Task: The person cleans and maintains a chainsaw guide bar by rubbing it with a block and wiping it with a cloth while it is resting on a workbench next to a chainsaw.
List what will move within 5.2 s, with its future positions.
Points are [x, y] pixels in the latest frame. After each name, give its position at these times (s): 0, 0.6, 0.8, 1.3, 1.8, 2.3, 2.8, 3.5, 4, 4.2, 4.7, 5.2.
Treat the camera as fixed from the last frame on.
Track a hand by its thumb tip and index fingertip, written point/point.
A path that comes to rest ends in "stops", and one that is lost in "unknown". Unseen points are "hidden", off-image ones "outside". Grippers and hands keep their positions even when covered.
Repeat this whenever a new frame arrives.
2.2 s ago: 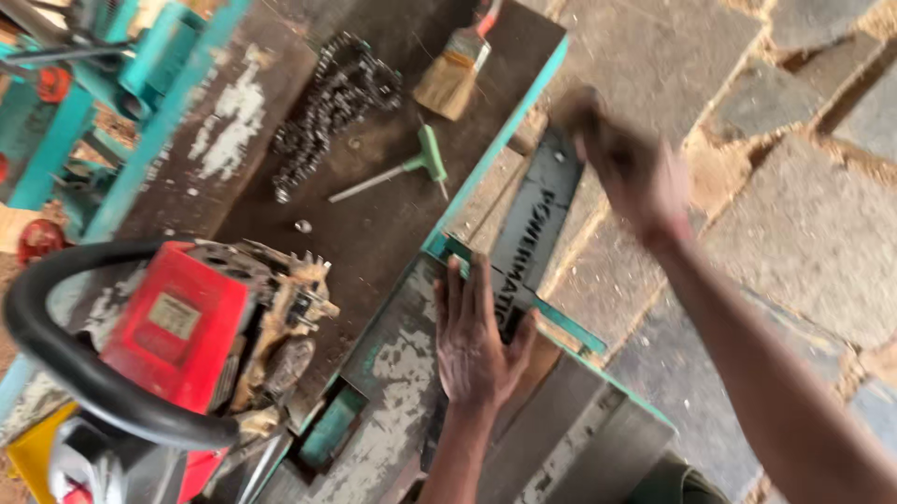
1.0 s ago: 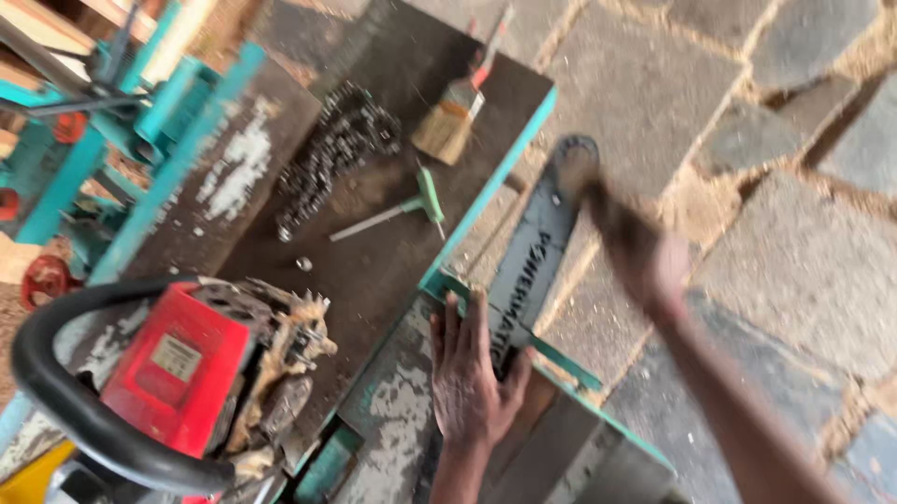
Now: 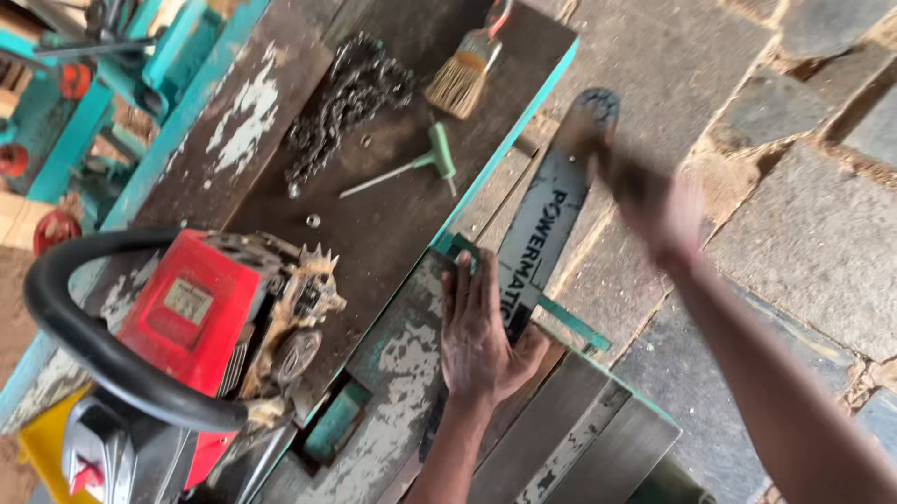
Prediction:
Powermatic chainsaw guide bar: [519, 283] [529, 303] [527, 284] [507, 295] [491, 285] [514, 286] [499, 311] [487, 305] [484, 300] [487, 298] [492, 294] [491, 305]
flat brown abrasive block: [605, 157] [674, 128] [646, 127] [618, 124] [600, 113] [656, 91] [654, 130] [646, 140] [643, 138] [653, 139] [658, 149] [665, 150]
left hand: [537, 316]/[485, 251] [550, 329]/[494, 264] [542, 345]/[493, 276] [491, 438]/[426, 390] [505, 447]/[470, 396] [438, 367]/[450, 360] [442, 376]/[432, 361] [590, 220]/[560, 167] [599, 199]/[568, 144] [602, 187]/[566, 135] [626, 178]/[595, 129] [618, 233]/[604, 178]
right hand: [602, 168]/[611, 177] [649, 111]/[648, 129] [614, 150]/[609, 153] [578, 149]/[607, 163] [559, 143]/[577, 143] [608, 146]/[634, 141] [617, 140]/[621, 146] [616, 165]/[622, 168] [614, 168]/[627, 172] [625, 171]/[645, 176] [640, 180]/[636, 167] [645, 178]/[638, 168]

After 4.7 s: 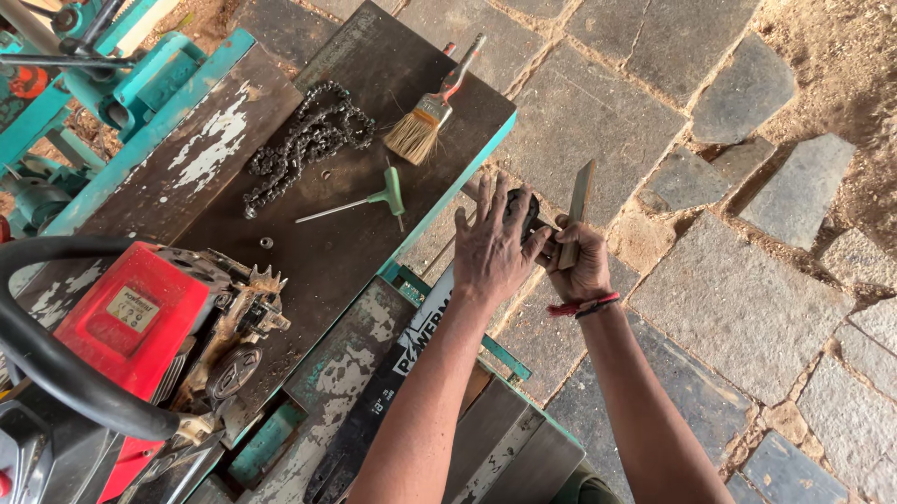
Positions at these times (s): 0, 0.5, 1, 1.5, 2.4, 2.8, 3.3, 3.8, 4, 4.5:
flat brown abrasive block: [577, 207] [582, 209] [542, 246] [524, 222] [493, 216] [499, 227] [501, 300] [520, 199] [510, 287] [538, 199]
left hand: [548, 230]/[525, 184] [540, 279]/[530, 228] [446, 352]/[406, 299] [438, 337]/[396, 290] [448, 343]/[410, 291] [447, 343]/[410, 291] [457, 349]/[417, 295] [449, 343]/[412, 293] [461, 342]/[415, 293] [456, 340]/[414, 295]
right hand: [562, 232]/[559, 220] [565, 232]/[560, 222] [523, 271]/[540, 229] [516, 249]/[507, 239] [501, 262]/[503, 264] [498, 246]/[498, 248] [503, 321]/[504, 291] [518, 225]/[525, 207] [511, 294]/[510, 266] [536, 214]/[543, 228]

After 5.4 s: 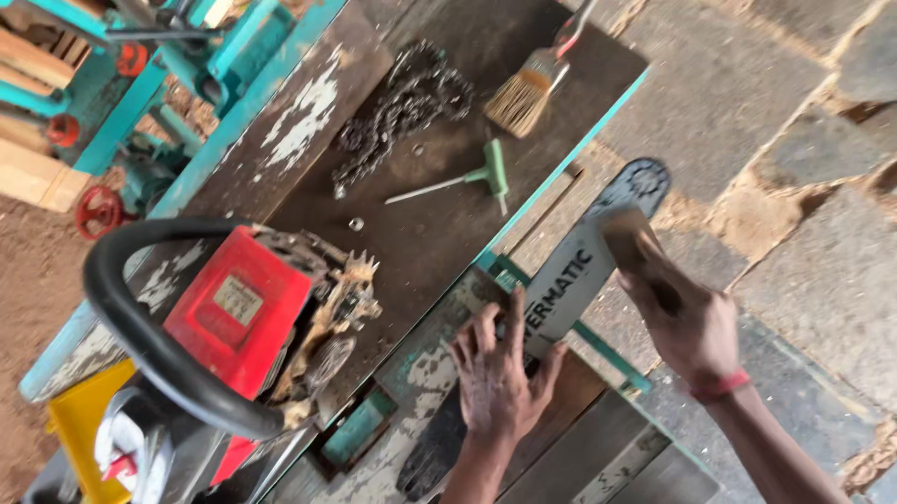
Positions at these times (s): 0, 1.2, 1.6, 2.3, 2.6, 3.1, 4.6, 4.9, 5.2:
flat brown abrasive block: [638, 255] [683, 185] [672, 153] [660, 153] [643, 224] [642, 200] [663, 227] [649, 177] [669, 183]
left hand: [563, 343]/[514, 286] [563, 346]/[518, 290] [559, 348]/[512, 294] [557, 349]/[513, 295] [557, 345]/[514, 290] [556, 347]/[511, 291] [559, 355]/[519, 292] [553, 351]/[512, 291] [556, 361]/[518, 301]
right hand: [639, 249]/[642, 241] [672, 194]/[673, 219] [662, 186]/[665, 169] [658, 201]/[663, 173] [649, 239]/[640, 228] [639, 224]/[639, 199] [665, 250]/[655, 240] [645, 211]/[655, 181] [663, 209]/[673, 184]

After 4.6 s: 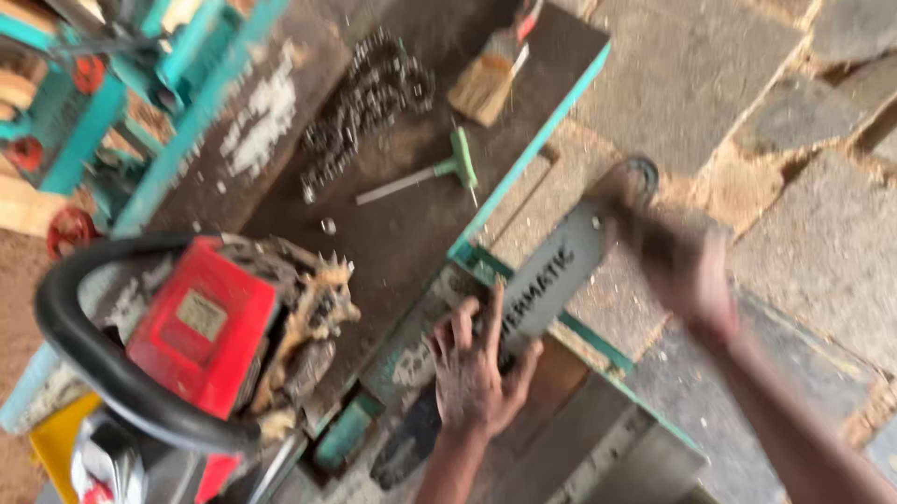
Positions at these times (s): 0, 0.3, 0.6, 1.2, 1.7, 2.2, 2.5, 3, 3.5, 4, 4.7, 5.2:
Powermatic chainsaw guide bar: [514, 316] [506, 320] [510, 322] [482, 397] [492, 389] [487, 383] [490, 381] [485, 376] [485, 380] [485, 380] [479, 376] [473, 379]
flat brown abrasive block: [634, 210] [617, 161] [638, 166] [598, 224] [618, 298] [599, 234] [614, 294] [580, 186] [607, 263] [611, 235] [613, 218] [593, 186]
left hand: [539, 344]/[496, 284] [533, 341]/[489, 284] [536, 351]/[495, 293] [579, 339]/[526, 275] [574, 340]/[523, 281] [571, 333]/[522, 273] [573, 335]/[525, 275] [570, 328]/[520, 270] [569, 328]/[517, 274] [569, 329]/[521, 269] stops
right hand: [637, 232]/[627, 223] [616, 195]/[624, 165] [634, 192]/[642, 166] [599, 245]/[599, 210] [621, 305]/[620, 268] [598, 257]/[597, 226] [605, 290]/[607, 254] [586, 219]/[588, 188] [600, 275]/[604, 233] [594, 241]/[599, 206] [601, 232]/[609, 202] [594, 209]/[600, 180]

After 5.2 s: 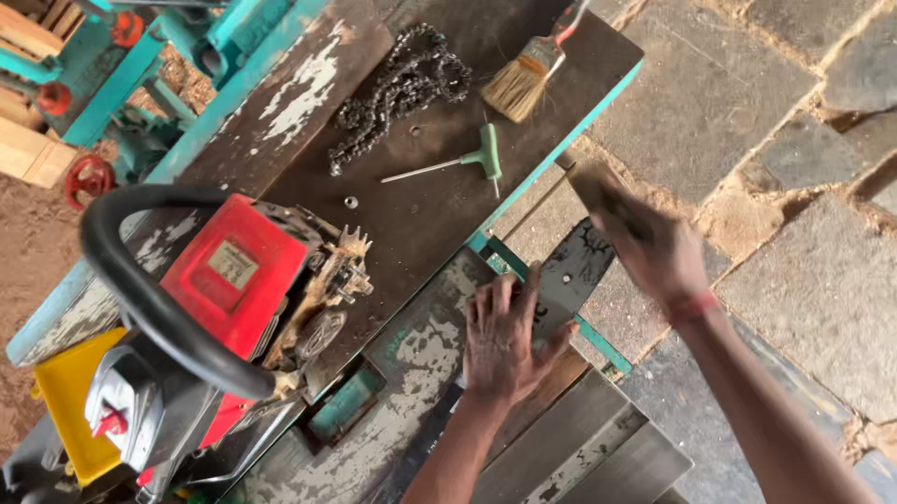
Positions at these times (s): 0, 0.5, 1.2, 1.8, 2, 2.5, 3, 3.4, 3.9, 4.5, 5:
flat brown abrasive block: [607, 197] [627, 268] [612, 282] [602, 203] [612, 217] [605, 231] [630, 287] [620, 268] [609, 208] [667, 206] [641, 242]
left hand: [575, 328]/[534, 265] [576, 328]/[533, 266] [574, 331]/[536, 267] [573, 325]/[530, 266] [573, 328]/[534, 265] [573, 329]/[533, 269] [576, 333]/[539, 271] [577, 329]/[539, 265] [578, 327]/[538, 264] [578, 319]/[538, 256] [513, 379]/[463, 333]
right hand: [606, 218]/[614, 192] [620, 271]/[628, 238] [617, 274]/[609, 246] [601, 241]/[600, 212] [608, 237]/[613, 212] [603, 250]/[609, 215] [623, 298]/[629, 263] [619, 279]/[616, 255] [609, 235]/[611, 205] [660, 249]/[687, 186] [646, 275]/[648, 215]

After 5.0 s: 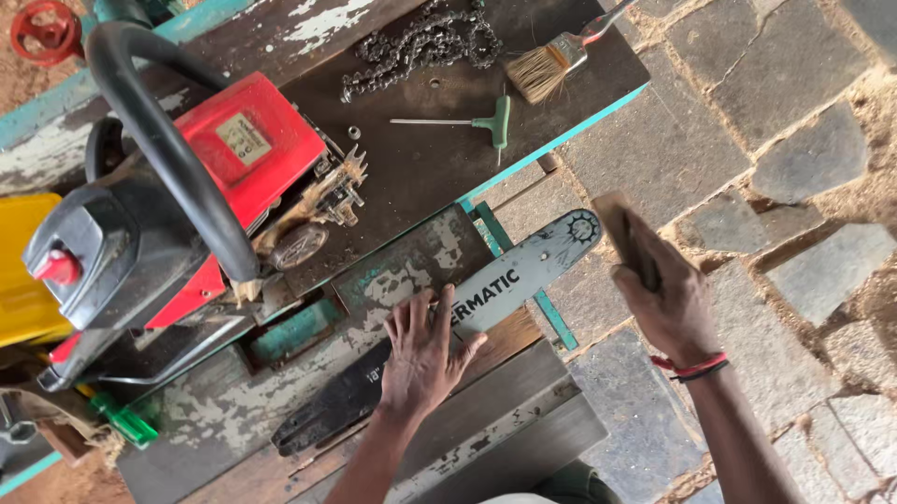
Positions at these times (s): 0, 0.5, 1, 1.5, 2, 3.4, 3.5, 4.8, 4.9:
Powermatic chainsaw guide bar: [437, 325] [482, 295] [497, 292] [503, 297] [505, 298] [510, 291] [511, 292] [440, 336] [439, 335]
flat brown abrasive block: [625, 238] [570, 256] [603, 214] [617, 224] [611, 249] [623, 218] [632, 210] [569, 204] [560, 184]
left hand: [486, 339]/[446, 288] [516, 321]/[488, 261] [527, 316]/[502, 259] [531, 320]/[507, 259] [534, 319]/[513, 261] [537, 312]/[513, 256] [539, 312]/[514, 254] [546, 293]/[518, 230] [543, 289]/[515, 228]
right hand: [623, 267]/[636, 216] [560, 281]/[567, 245] [599, 220]/[603, 173] [606, 226]/[605, 205] [620, 254]/[600, 222] [632, 221]/[628, 181] [630, 221]/[620, 194] [576, 217]/[567, 193] [569, 198]/[561, 169]

